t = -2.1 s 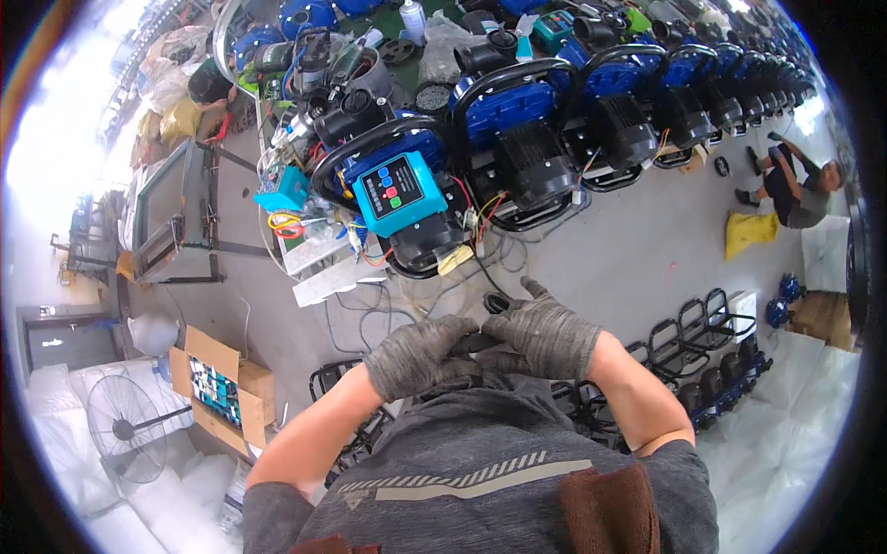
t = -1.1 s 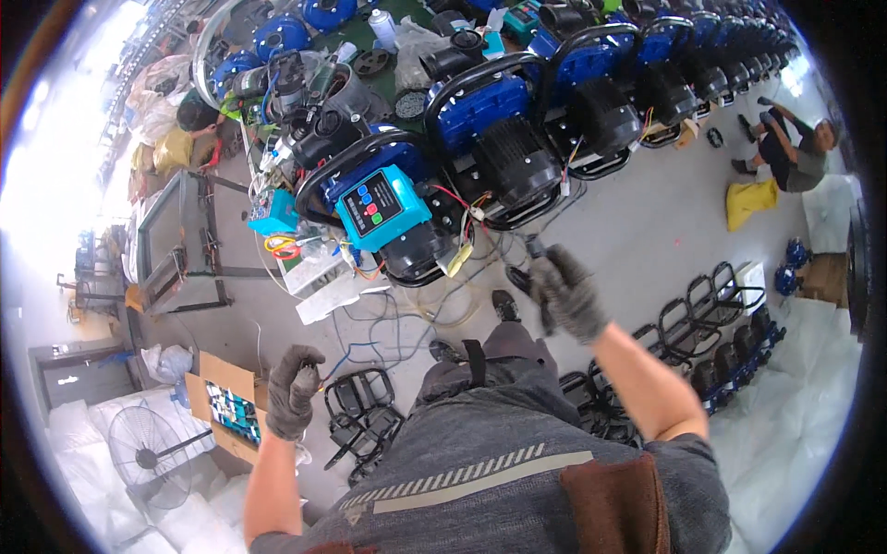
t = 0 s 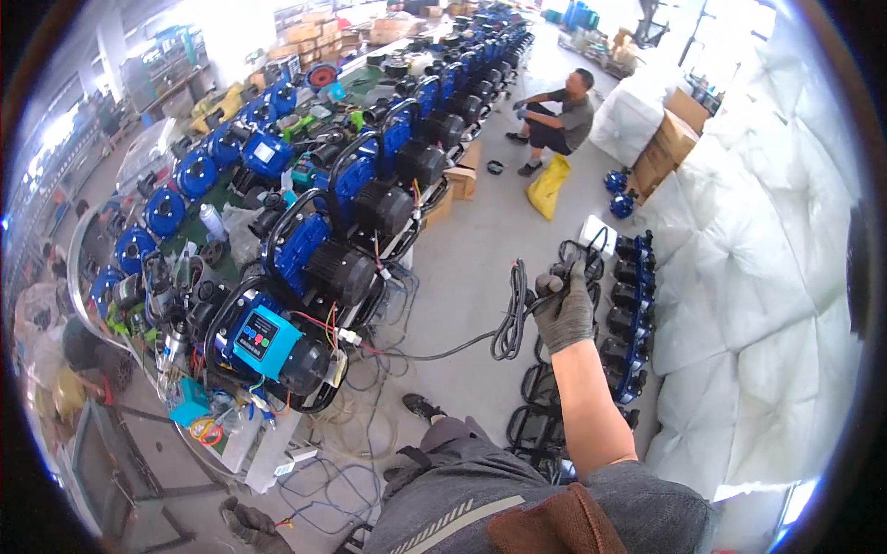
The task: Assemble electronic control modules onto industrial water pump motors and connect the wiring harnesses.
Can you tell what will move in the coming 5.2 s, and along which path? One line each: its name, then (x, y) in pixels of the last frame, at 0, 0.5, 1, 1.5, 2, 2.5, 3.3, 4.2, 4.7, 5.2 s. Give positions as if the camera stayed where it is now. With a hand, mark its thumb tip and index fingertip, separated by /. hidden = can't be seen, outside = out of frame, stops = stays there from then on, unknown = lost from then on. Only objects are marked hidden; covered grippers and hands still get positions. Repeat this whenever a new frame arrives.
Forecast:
bundled black power cord: (514, 312) (429, 393) (241, 352) (234, 325) stops
blue test cable: (322, 504) (330, 502) (368, 511) (370, 503) (363, 506) (364, 511) (303, 531) (332, 473) (340, 482) (335, 491)
left hand: (226, 508)/(241, 499) (250, 539)/(258, 530) outside outside outside outside unknown
right hand: (583, 260)/(563, 269) (464, 320)/(454, 337) (238, 284)/(235, 280) (264, 272)/(264, 279) (269, 267)/(268, 274) (376, 339)/(375, 340) (458, 370)/(456, 371) (531, 405)/(528, 402) (548, 427)/(544, 424) (518, 438)/(516, 433)

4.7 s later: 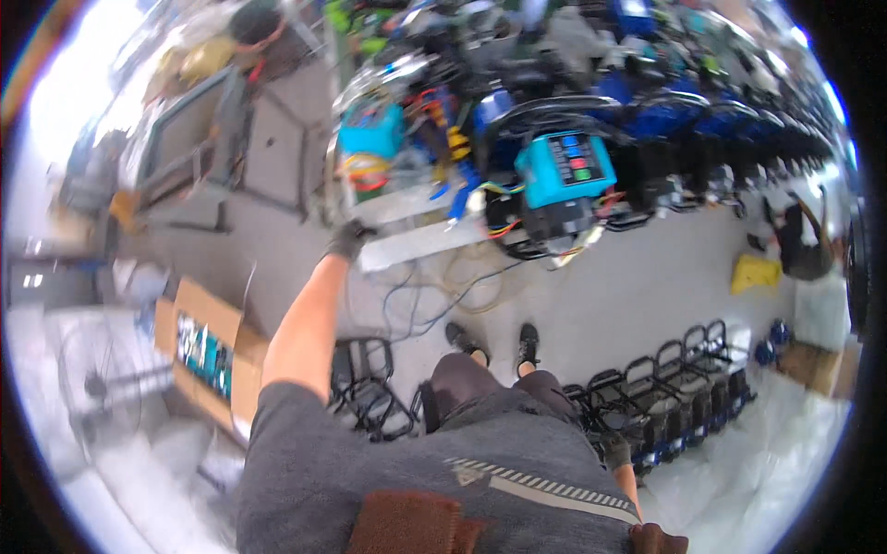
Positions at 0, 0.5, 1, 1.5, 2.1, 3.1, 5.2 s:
left hand: (373, 236)/(368, 231) (392, 232)/(386, 231) (390, 231)/(382, 231) (385, 404)/(377, 403) (437, 479)/(440, 478) (388, 410)/(396, 406) (553, 291)/(561, 286)
right hand: (598, 438)/(598, 433) (586, 428)/(587, 421) (586, 440)/(585, 434) (609, 387)/(608, 380) (518, 303)/(517, 300) (252, 233)/(254, 230) (489, 459)/(495, 453)

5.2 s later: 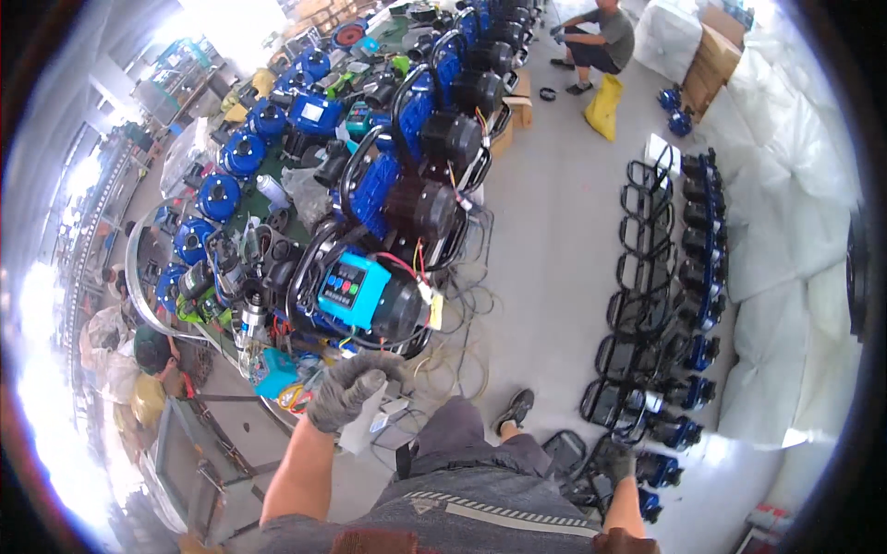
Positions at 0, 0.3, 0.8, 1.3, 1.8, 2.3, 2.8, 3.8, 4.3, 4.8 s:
left hand: (378, 379)/(395, 365) (307, 153)/(317, 150) (328, 162)/(322, 167) (324, 126)/(316, 132) (519, 74)/(517, 82) (509, 178)/(511, 184) (513, 132)/(513, 140) (552, 143)/(548, 146) (552, 139)/(550, 147) (567, 116)/(565, 122)
right hand: (603, 456)/(602, 448) (650, 365)/(649, 358) (667, 328)/(667, 325) (647, 252)/(649, 254) (642, 215)/(641, 220) (660, 188)/(660, 191) (640, 116)/(639, 119) (617, 98)/(614, 101) (624, 115)/(622, 117) (621, 93)/(618, 94)

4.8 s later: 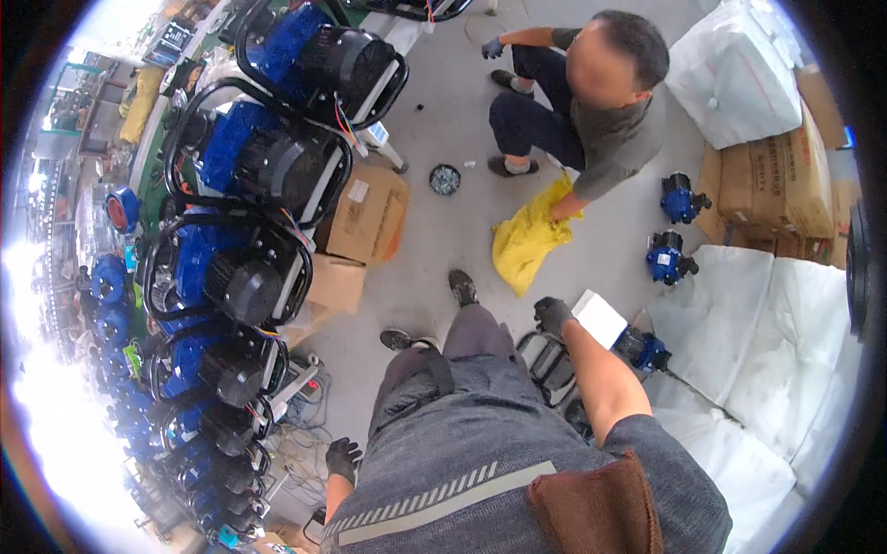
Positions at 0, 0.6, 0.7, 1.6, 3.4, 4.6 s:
left hand: (347, 441)/(347, 437) (379, 465)/(380, 462) (389, 475)/(389, 472) (405, 525)/(408, 518) outside outside
right hand: (531, 312)/(528, 306) (508, 331)/(504, 323) (497, 340)/(492, 332) (365, 366)/(363, 365) outside outside

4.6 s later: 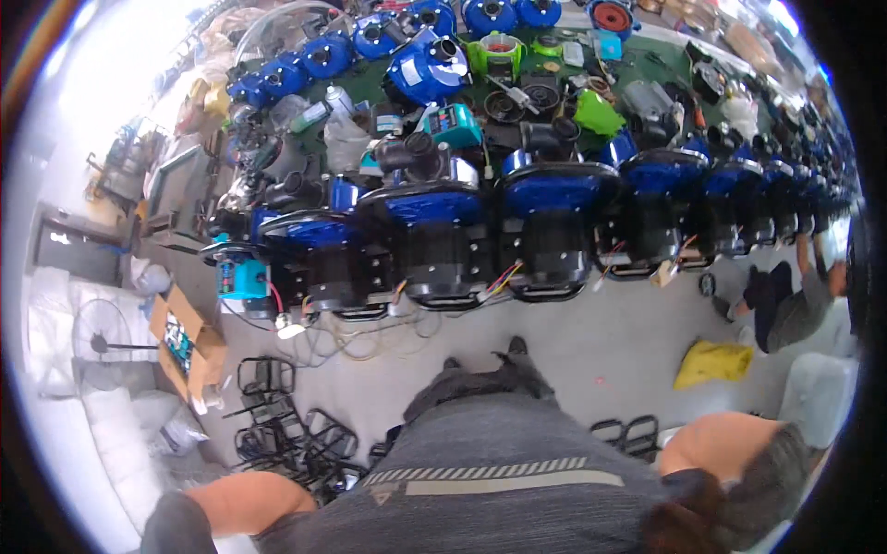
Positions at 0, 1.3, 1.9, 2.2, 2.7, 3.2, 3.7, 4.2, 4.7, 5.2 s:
teal control module with wires: (370, 161) (361, 146) (374, 146) (334, 130) (329, 110) (346, 122) (363, 101) (350, 73) (366, 105) (381, 125)
teal control module with wires: (453, 126) (453, 126) (453, 126) (453, 126) (442, 127) (431, 114) (497, 74) (464, 128) (468, 106) (504, 77)
left hand: (266, 531)/(265, 500) (349, 119)/(348, 117) (375, 106)/(376, 106) (348, 70)/(351, 75) (360, 67)/(380, 46) (350, 68)/(346, 78) (370, 6)/(367, 14) outside outside (352, 29)/(354, 35)
right hand: (688, 548)/(640, 532) (567, 394)/(560, 393) (552, 413)/(546, 412) (536, 376)/(531, 377) (415, 102)/(416, 92) (391, 46)/(387, 42) (403, 29)/(389, 14) (387, 13)/outside outside outside

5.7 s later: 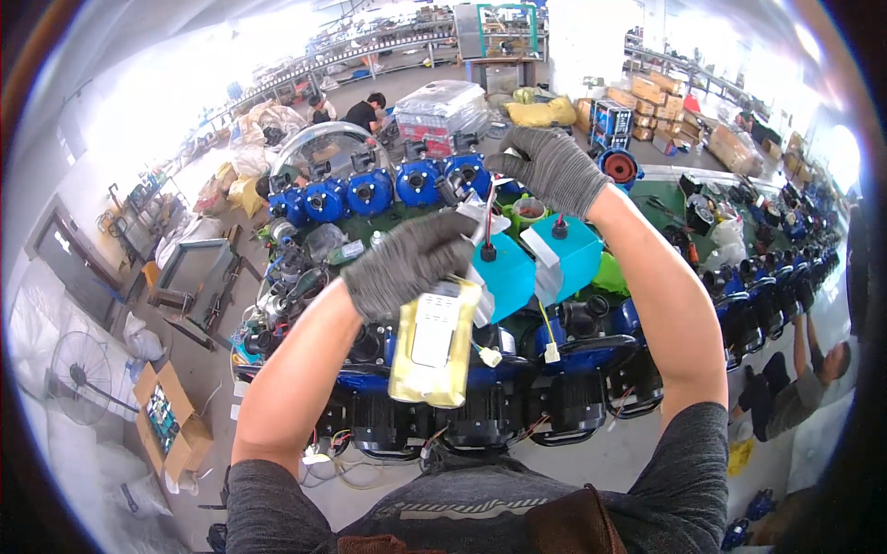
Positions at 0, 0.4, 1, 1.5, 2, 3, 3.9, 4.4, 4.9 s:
teal control module with wires: (502, 276) (481, 292) (432, 281) (423, 289) (447, 309) (302, 370) (344, 416) (398, 426) (427, 430)
teal control module with wires: (561, 258) (552, 264) (538, 297) (566, 318) (534, 308) (528, 301) (531, 310) (513, 324) (479, 351)
left hand: (483, 258)/(487, 239) (487, 232)/(482, 200) (460, 154)/(464, 158) (444, 156)/(434, 130) (477, 166)/(460, 136) (194, 267)/(184, 187) (245, 301)/(239, 251) (404, 416)/(407, 375) outside/(505, 551)
right hand: (496, 175)/(494, 160) (483, 167)/(492, 163) (486, 256)/(482, 237) (532, 239)/(512, 235) (470, 267)/(444, 267) (505, 188)/(495, 185) (529, 268)/(522, 249) (432, 423)/(413, 405) (505, 443)/(459, 426)

